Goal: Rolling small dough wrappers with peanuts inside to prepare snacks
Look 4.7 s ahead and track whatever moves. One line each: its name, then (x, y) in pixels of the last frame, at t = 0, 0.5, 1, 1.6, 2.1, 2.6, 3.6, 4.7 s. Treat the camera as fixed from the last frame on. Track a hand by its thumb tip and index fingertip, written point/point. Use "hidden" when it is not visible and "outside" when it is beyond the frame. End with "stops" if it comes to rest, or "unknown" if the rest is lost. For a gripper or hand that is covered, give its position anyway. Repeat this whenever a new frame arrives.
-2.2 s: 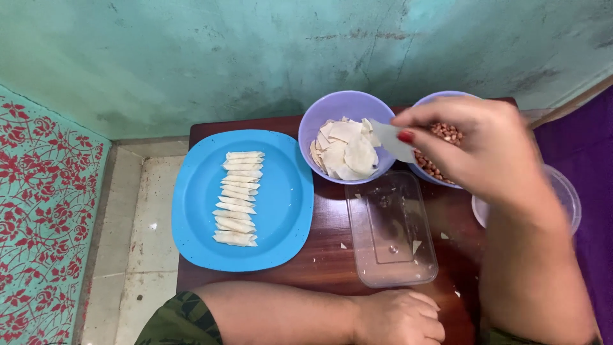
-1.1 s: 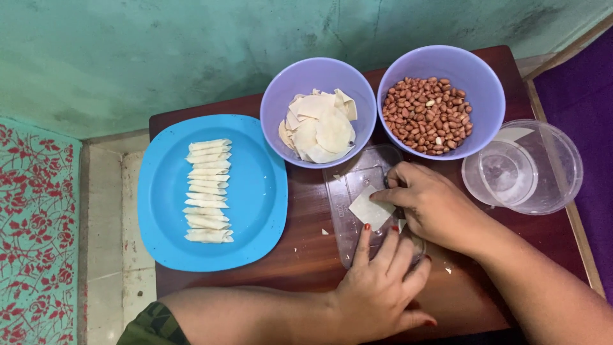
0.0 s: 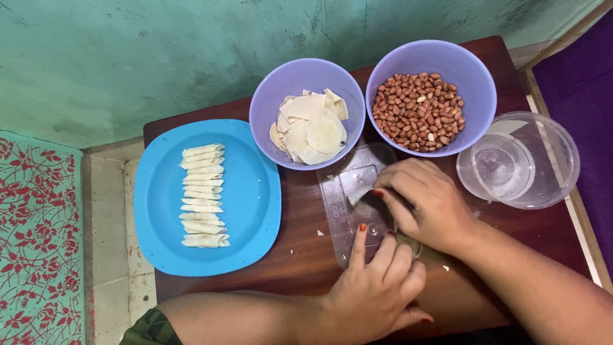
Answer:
thin pale square dough wrapper: (360, 196) (358, 206) stops
left hand: (429, 317)/(417, 261) (422, 307)/(400, 255) (419, 307)/(405, 253) (422, 306)/(399, 255) (422, 304)/(399, 252) (419, 296)/(401, 241) (410, 273)/(369, 223) (408, 277)/(373, 223)
right hand: (385, 197)/(382, 188) (371, 217)/(354, 196) (380, 208)/(359, 187) (376, 210)/(357, 192) (380, 211)/(358, 192) (380, 209)/(364, 181) (394, 219)/(372, 199) (384, 225)/(364, 203)

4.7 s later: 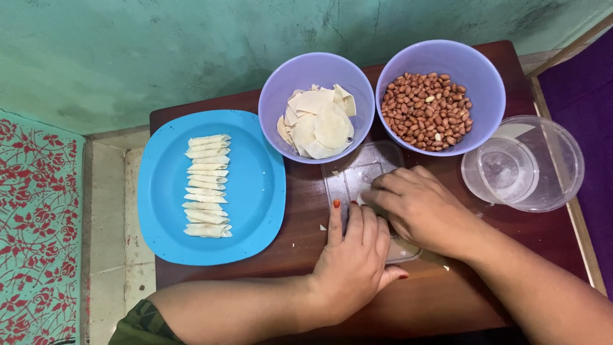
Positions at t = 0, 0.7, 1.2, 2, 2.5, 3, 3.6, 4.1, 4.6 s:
left hand: (408, 270)/(375, 216) (405, 271)/(378, 216) (405, 270)/(377, 217) (405, 270)/(381, 217) (404, 268)/(382, 217) (432, 311)/(396, 273) (364, 225)/(358, 204) (369, 237)/(359, 210) (366, 243)/(360, 212)
right hand: (386, 218)/(367, 195) (394, 214)/(365, 192) (402, 210)/(375, 189) (398, 201)/(386, 193) (398, 202)/(381, 193) (379, 211)/(380, 190) (390, 197)/(381, 191) (382, 208)/(371, 198) (449, 119)/(434, 103)

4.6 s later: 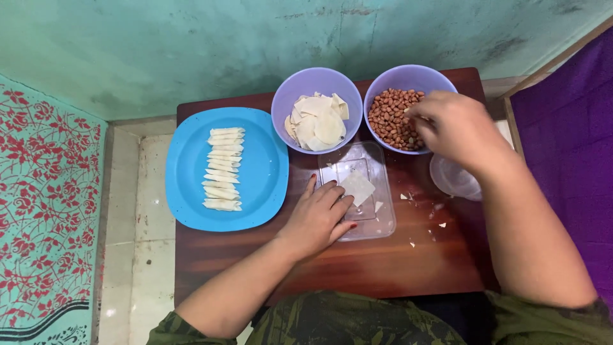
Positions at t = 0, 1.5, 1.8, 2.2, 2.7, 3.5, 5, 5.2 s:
thin pale square dough wrapper: (357, 188) (354, 200) (354, 198) (354, 196) (353, 197) (354, 201) (353, 206) (355, 209)
left hand: (353, 224)/(350, 198) (358, 222)/(352, 214) (357, 220)/(353, 214) (355, 215)/(352, 212) (355, 209)/(351, 206) (354, 215)/(347, 214) stops
right hand: (424, 126)/(414, 113) (361, 209)/(359, 207) (362, 208)/(361, 206) (360, 211)/(360, 208) (359, 215)/(358, 211) (361, 215)/(361, 211) (358, 214)/(357, 210) (358, 218)/(357, 204)

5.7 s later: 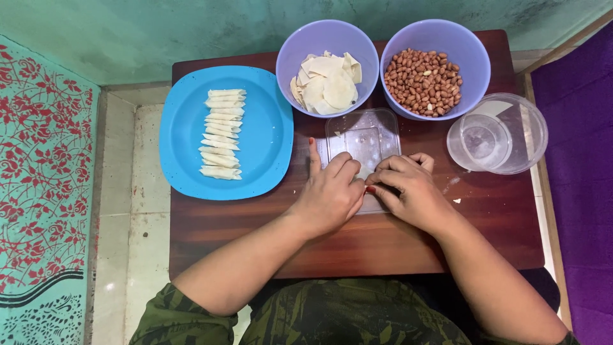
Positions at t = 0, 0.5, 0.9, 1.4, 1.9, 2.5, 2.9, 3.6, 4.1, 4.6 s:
right hand: (369, 188)/(370, 184) (370, 186)/(370, 180) (370, 185)/(372, 180) (369, 185)/(371, 182) (370, 185)/(369, 181) (370, 184)/(369, 178) (370, 186)/(371, 181) (369, 183)/(371, 179) (369, 183)/(369, 173) (367, 182)/(368, 172)

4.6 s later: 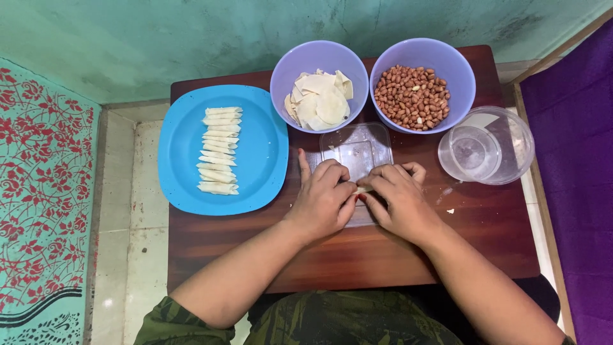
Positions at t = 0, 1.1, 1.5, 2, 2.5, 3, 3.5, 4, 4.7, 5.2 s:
right hand: (361, 194)/(362, 184) (362, 195)/(356, 175) (360, 186)/(359, 183) (362, 183)/(360, 181) (366, 191)/(363, 187) (368, 194)/(365, 188) (367, 195)/(367, 190) (363, 195)/(364, 190) (367, 204)/(369, 196) (367, 196)/(371, 195)

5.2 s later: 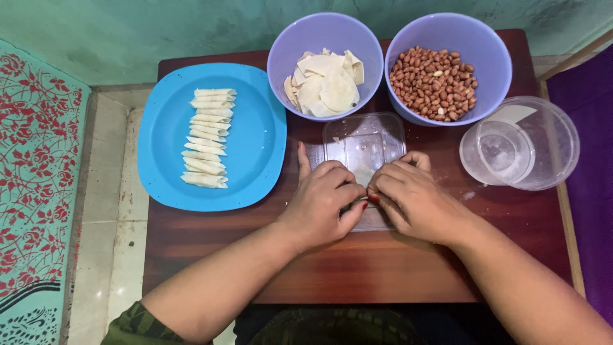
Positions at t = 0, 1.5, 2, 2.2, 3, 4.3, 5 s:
thin pale square dough wrapper: (364, 181) (363, 190) (364, 190) (364, 189) (361, 183) (362, 194) (367, 192)
left hand: (364, 202)/(361, 194) (361, 202)/(358, 197) (360, 202)/(357, 197) (361, 201)/(356, 197) (360, 198)/(357, 196) (350, 198)/(354, 192) (364, 196)/(362, 192)

